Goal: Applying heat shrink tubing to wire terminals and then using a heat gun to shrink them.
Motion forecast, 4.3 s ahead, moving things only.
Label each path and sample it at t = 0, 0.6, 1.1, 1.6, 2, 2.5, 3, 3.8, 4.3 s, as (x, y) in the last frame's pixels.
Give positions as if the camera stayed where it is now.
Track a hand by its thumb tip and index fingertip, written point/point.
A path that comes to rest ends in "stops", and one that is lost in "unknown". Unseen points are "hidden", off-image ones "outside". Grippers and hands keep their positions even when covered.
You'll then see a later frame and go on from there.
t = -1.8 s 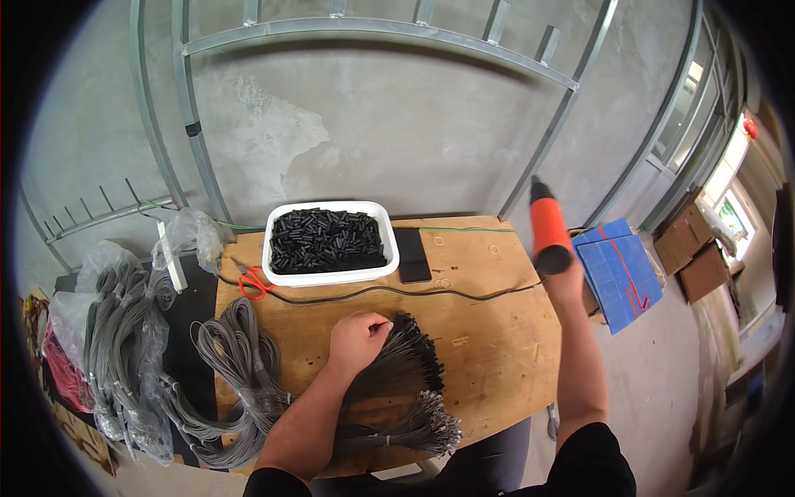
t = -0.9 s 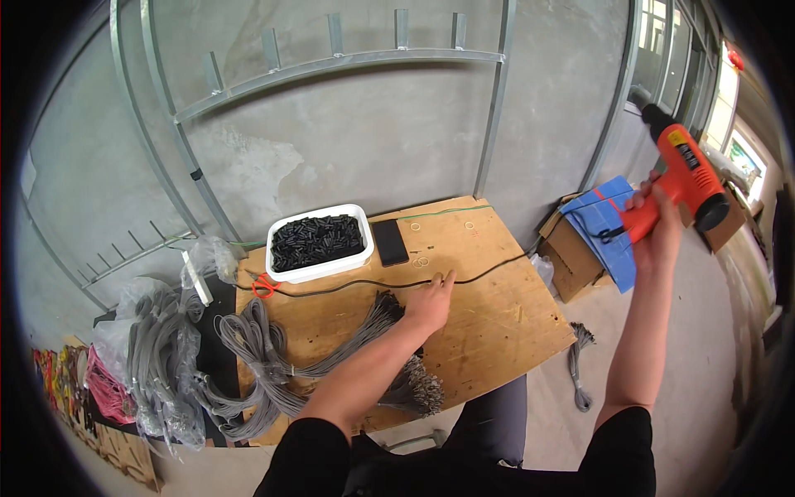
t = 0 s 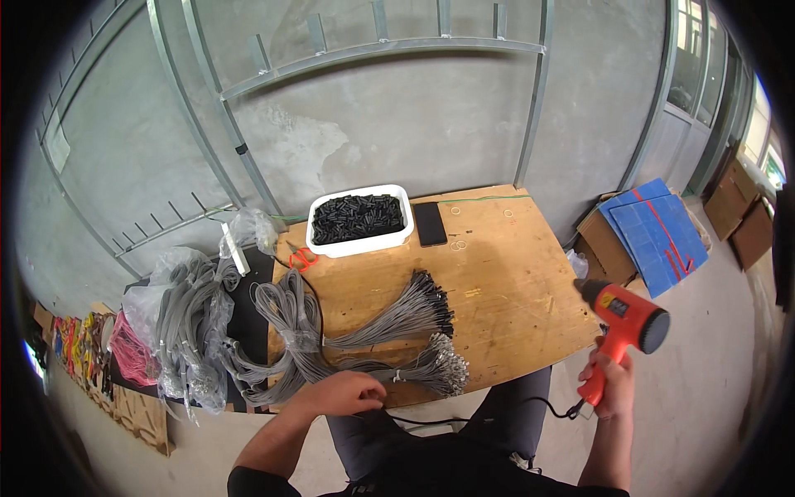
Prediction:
orange heat gun: (620, 326) (536, 349) (585, 330) (586, 335) (572, 315) (533, 294) (507, 288) (482, 296) (476, 295)
left hand: (379, 407)/(384, 396) (387, 319)/(402, 324) (434, 272)/(436, 251) (428, 246)/(430, 225) (436, 264)/(430, 247) (400, 370)/(396, 353) (413, 389)/(417, 364) (355, 341)/(345, 340) (329, 363)/(321, 376)
right hand: (601, 355)/(601, 338) (554, 411)/(530, 385) (590, 384)/(575, 358) (592, 385)/(576, 362) (580, 387)/(569, 350) (567, 367)/(550, 318) (550, 359)/(531, 311) (536, 365)/(516, 315) (531, 362)/(512, 313)

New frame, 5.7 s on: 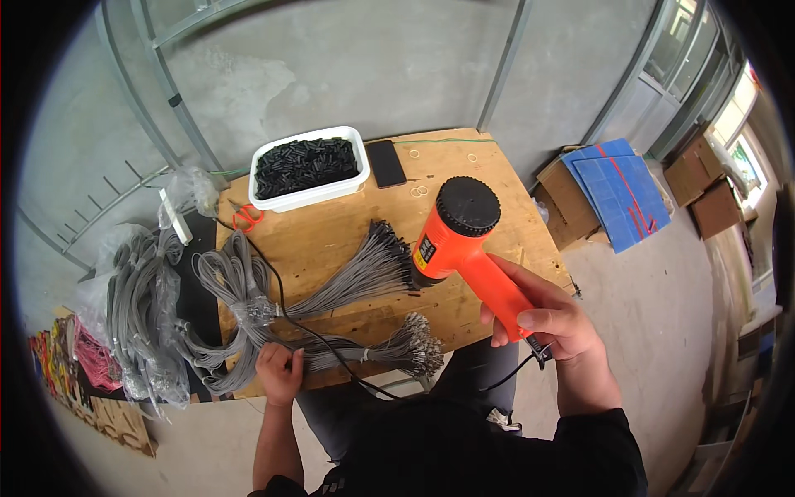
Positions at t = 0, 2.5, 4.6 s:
orange heat gun: (457, 244) (433, 214) (430, 225)
right hand: (524, 322)/(489, 263) (500, 286)/(466, 231) (503, 295)/(468, 241)

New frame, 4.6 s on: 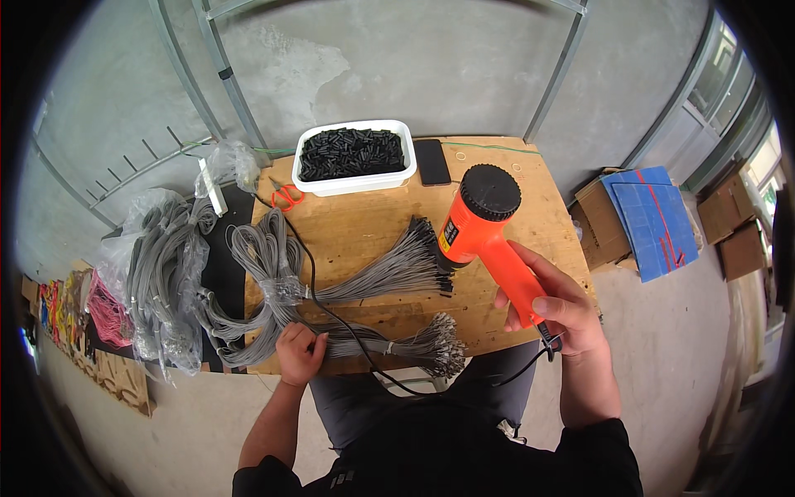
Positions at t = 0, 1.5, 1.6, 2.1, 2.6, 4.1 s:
orange heat gun: (477, 227) (481, 212) (475, 207) (455, 195) (438, 186) (382, 151)
right hand: (539, 305)/(511, 248) (544, 293)/(515, 233) (542, 288)/(511, 230) (520, 275)/(495, 217) (507, 261)/(485, 205) (437, 158)/(417, 148)

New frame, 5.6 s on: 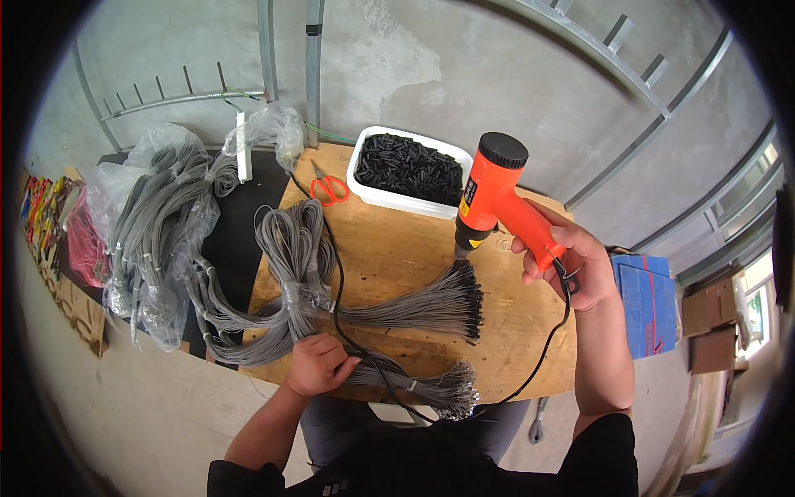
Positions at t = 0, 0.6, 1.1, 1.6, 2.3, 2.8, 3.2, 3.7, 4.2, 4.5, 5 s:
orange heat gun: hidden (488, 195) (493, 201) (499, 206) (510, 217) (520, 229) (525, 234) (532, 243) (533, 255) (538, 258) (539, 267)

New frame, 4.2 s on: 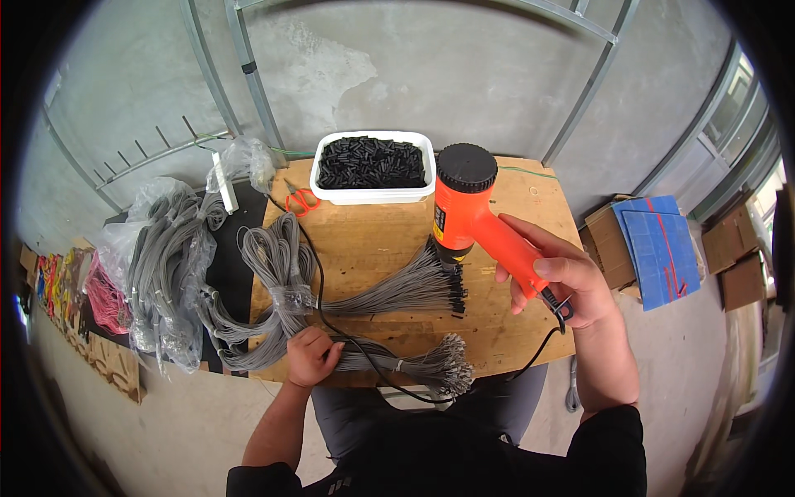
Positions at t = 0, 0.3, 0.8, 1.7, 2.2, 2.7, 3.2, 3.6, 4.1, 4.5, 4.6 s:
orange heat gun: (466, 211) (469, 213) (475, 223) (502, 194) (497, 187) (505, 191) (512, 204) (517, 209) (516, 220) (511, 228) (510, 228)
right hand: (546, 265)/(502, 224) (547, 271)/(505, 226) (552, 286)/(512, 237) (554, 243)/(518, 210) (540, 225)/(510, 198) (552, 237)/(520, 206) (561, 256)/(526, 222) (565, 264)/(530, 228) (569, 283)/(530, 240) (571, 292)/(530, 245) (570, 292)/(529, 245)

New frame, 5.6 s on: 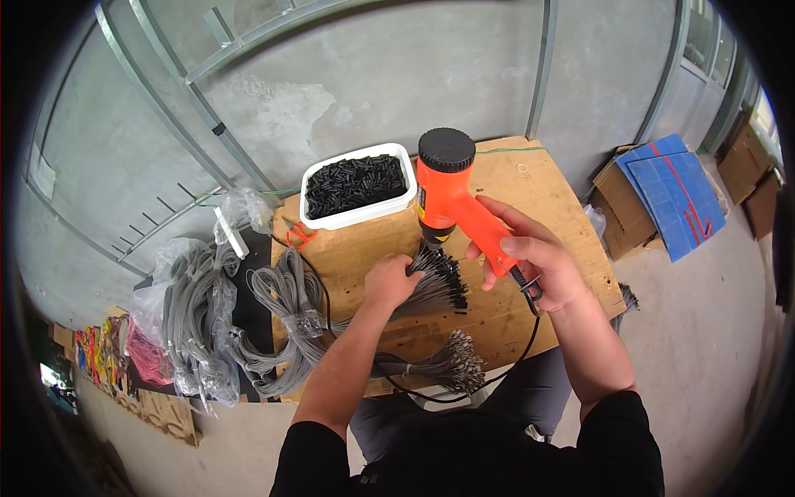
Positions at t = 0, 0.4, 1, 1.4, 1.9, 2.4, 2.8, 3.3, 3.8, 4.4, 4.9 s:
orange heat gun: (450, 195) (440, 190) (426, 184) (402, 192) (394, 191) (401, 191) (419, 193) (450, 198) (457, 191) (417, 188) (403, 194)
gray wire bundle with black-sleeved ends: (404, 298) (403, 296) (390, 295) (385, 295) (385, 295) (385, 295) (385, 295) (412, 294) (400, 293) (393, 296) (392, 299)
left hand: (419, 273)/(408, 265) (410, 259)/(406, 256) (380, 255)/(371, 252) (370, 286)/(356, 288) (377, 317)/(363, 323) (378, 315)/(366, 318) (393, 293)/(388, 289) (424, 276)/(414, 273) (400, 252)/(394, 254) (382, 255)/(375, 262) (375, 285)/(366, 289)

